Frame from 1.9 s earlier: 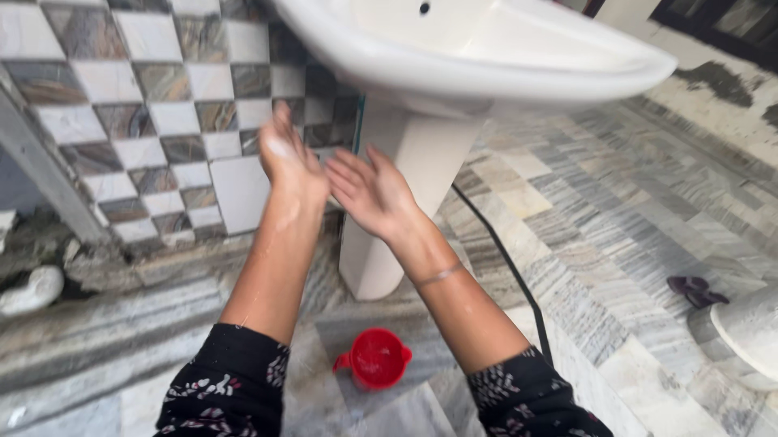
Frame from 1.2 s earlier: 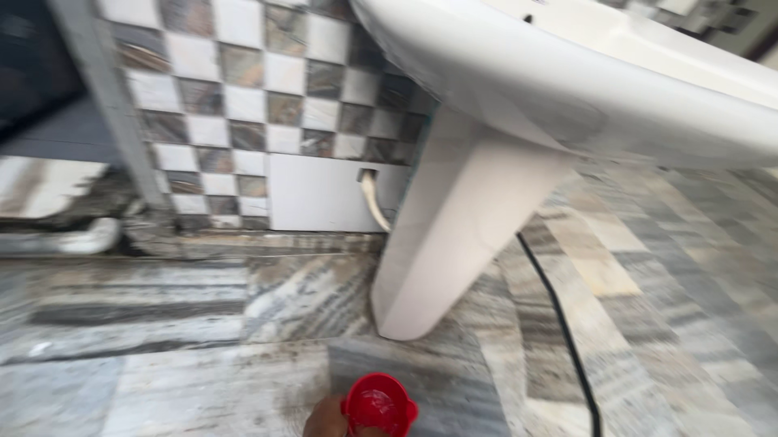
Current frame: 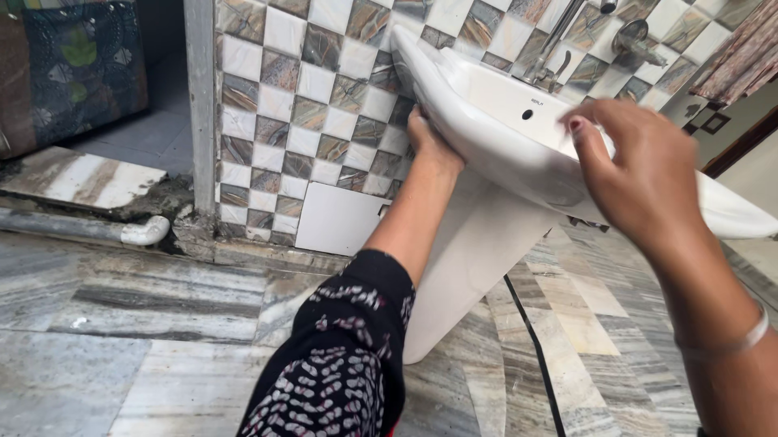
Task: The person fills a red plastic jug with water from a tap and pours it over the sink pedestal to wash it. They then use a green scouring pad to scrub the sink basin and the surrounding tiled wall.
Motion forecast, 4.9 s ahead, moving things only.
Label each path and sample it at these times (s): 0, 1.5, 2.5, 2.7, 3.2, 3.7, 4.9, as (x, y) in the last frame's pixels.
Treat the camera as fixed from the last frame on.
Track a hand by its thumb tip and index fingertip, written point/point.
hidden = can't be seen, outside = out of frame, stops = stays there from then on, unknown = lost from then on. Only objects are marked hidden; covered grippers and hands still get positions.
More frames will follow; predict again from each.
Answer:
red plastic jug: hidden (402, 382) outside outside outside outside outside
left hand: (419, 99)/(449, 81) (375, 224)/(400, 227) (370, 155)/(392, 170) (379, 138)/(405, 154) (378, 86)/(406, 97) (382, 101)/(418, 123) (394, 162)/(421, 169)
right hand: (579, 125)/(559, 133) outside outside outside outside outside (682, 12)/(686, 26)

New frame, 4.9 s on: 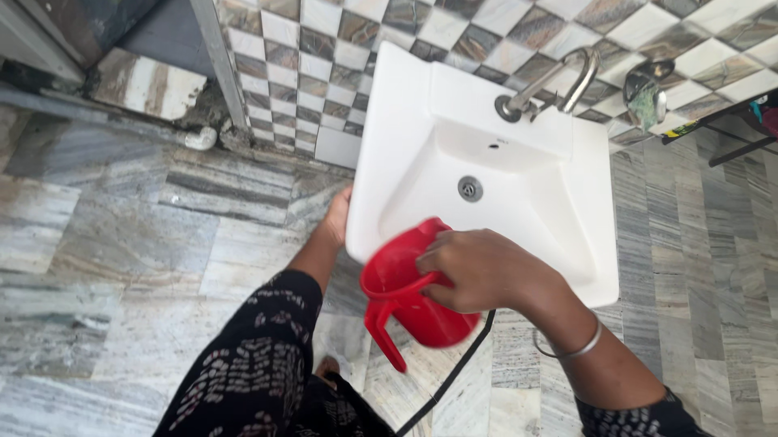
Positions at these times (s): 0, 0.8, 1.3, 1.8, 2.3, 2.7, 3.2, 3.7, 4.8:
red plastic jug: (416, 289) (505, 366) (500, 358) (620, 378) (620, 338) (685, 354) (660, 310) (595, 205) (474, 150)
chrome tap handle: (537, 110) (537, 110) (537, 110) (537, 110) (537, 110) (537, 110) (537, 110) (537, 110) (531, 82)
left hand: (360, 183)/(383, 186) (435, 264)/(466, 259) (408, 241)/(432, 230) (494, 252)/(521, 242) (489, 265)/(505, 240) (553, 263)/(578, 247) (575, 254)/(596, 238) (500, 253)/(502, 246) (504, 247)/(493, 224)
right hand: (435, 290)/(445, 287) (530, 379)/(535, 380) (533, 381)/(549, 391) (662, 399)/(669, 388) (661, 358)/(655, 331) (736, 375)/(729, 358) (716, 312)/(698, 296) (672, 199)/(658, 195) (531, 81)/(537, 78)

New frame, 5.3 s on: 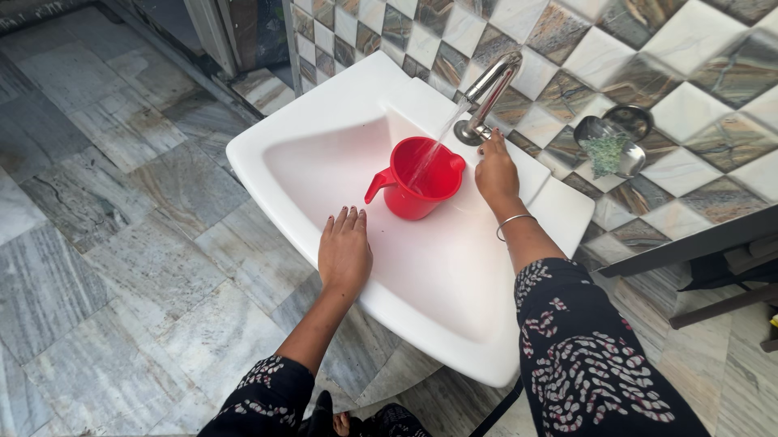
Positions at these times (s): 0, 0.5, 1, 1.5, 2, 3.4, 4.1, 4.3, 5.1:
left hand: (356, 235)/(360, 210) (358, 244)/(361, 235) (364, 243)/(369, 233) (367, 247)/(368, 238) (367, 252)/(369, 242) (386, 195)/(397, 175) (392, 199)/(398, 178) stops
right hand: (483, 162)/(482, 153) (479, 172)/(486, 155) (476, 167)/(483, 151) (476, 169)/(480, 153) (475, 172)/(484, 154) (404, 205)/(417, 200) (402, 213)/(420, 213) (403, 213)/(417, 211) (409, 213)/(415, 212)

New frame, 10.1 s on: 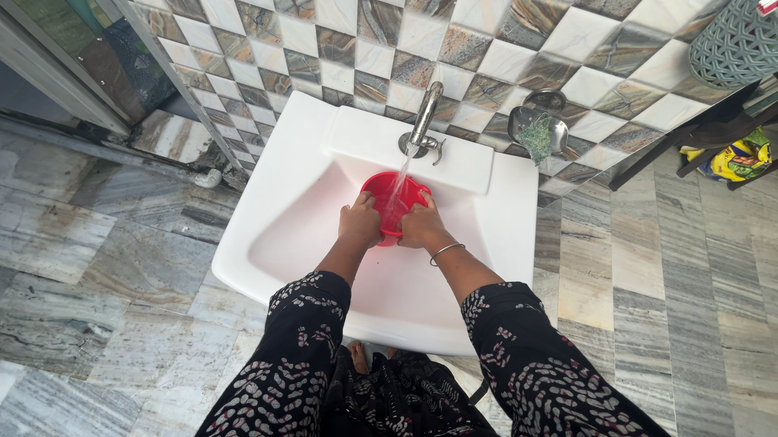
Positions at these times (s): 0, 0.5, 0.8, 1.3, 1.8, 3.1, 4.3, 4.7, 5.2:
red plastic jug: (394, 205) (393, 206) (394, 206) (393, 207) (395, 206) (382, 217) (546, 248) (567, 254) (570, 240)
left hand: (380, 241)/(376, 221) (380, 241)/(377, 221) (380, 241)/(378, 220) (379, 240)/(379, 218) (380, 237)/(378, 219) (389, 241)/(372, 232) (581, 236)/(543, 219) (592, 245)/(557, 232) (586, 244)/(553, 233)
right hand: (402, 245)/(401, 237) (402, 244)/(401, 236) (401, 243)/(401, 236) (401, 244)/(399, 236) (411, 208)/(406, 199) (444, 203)/(451, 179) (508, 205)/(512, 177) (530, 183)/(506, 178) (504, 182)/(480, 180)

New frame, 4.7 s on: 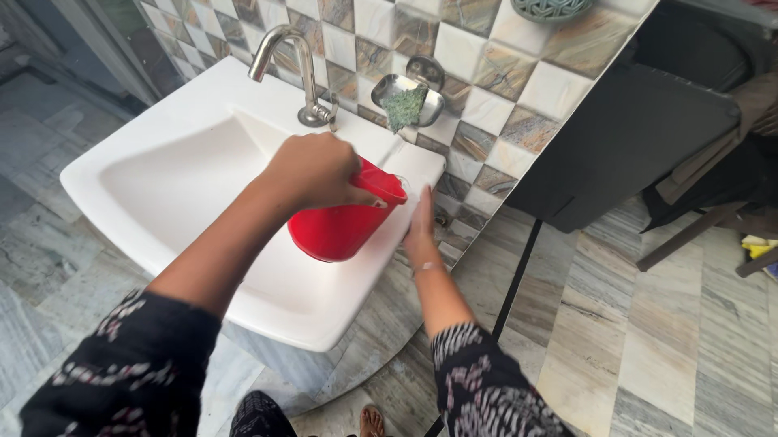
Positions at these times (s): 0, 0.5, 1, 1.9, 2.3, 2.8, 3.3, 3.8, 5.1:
red plastic jug: (346, 216) (348, 197) (311, 255) (97, 308) (41, 378) (158, 396) (3, 395) outside (110, 273)
left hand: (375, 209)/(342, 189) (363, 203)/(331, 186) (341, 250)/(308, 226) (89, 316)/(57, 294) (50, 394)/(20, 366) (176, 410)/(155, 369) outside outside (156, 247)/(192, 229)
right hand: (428, 189)/(413, 185) (415, 192)/(393, 188) (421, 207)/(395, 200) (297, 284)/(274, 267) (394, 272)/(373, 258) (386, 278)/(368, 263) (253, 266)/(231, 255) outside (123, 278)/(147, 260)

